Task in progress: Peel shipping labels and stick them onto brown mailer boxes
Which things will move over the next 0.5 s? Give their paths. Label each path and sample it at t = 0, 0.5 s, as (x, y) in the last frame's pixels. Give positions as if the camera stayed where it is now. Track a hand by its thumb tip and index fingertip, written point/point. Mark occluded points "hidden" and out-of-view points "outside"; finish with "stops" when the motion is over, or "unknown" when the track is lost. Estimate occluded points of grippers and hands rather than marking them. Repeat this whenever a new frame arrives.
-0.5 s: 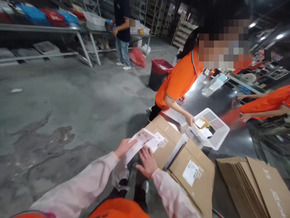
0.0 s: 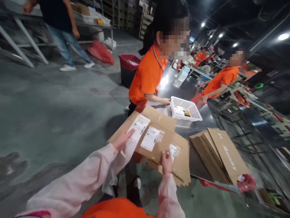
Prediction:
strip of shipping labels on backing paper: (135, 136) (130, 161)
white shipping label: (150, 138) (173, 154)
flat brown mailer box: (158, 144) (174, 157)
left hand: (134, 129)/(136, 132) (137, 149)/(138, 148)
right hand: (164, 151)/(165, 148) (136, 150)/(136, 147)

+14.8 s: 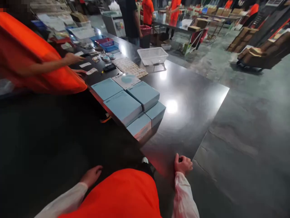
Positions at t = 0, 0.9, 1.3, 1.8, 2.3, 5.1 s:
light blue product box: (140, 128) (140, 128) (140, 128) (157, 148) (158, 148) (141, 124)
right hand: (178, 154)/(180, 158) (178, 148)/(176, 146) (182, 151)/(180, 152) (171, 154)/(174, 155) (163, 155)/(166, 153) (146, 133)/(147, 133)

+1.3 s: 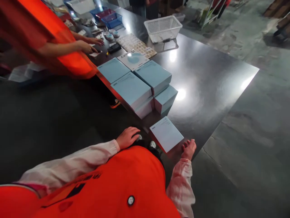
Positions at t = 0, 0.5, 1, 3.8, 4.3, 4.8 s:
light blue product box: (166, 135) (165, 136) (166, 136) (149, 109) (151, 111) (80, 50)
left hand: (138, 135)/(140, 132) (147, 129)/(147, 124) (153, 131)/(156, 126) unknown
right hand: (193, 139)/(190, 140) (181, 141)/(183, 142) (172, 142)/(175, 140) (156, 120)/(156, 120) (160, 120)/(158, 121) unknown

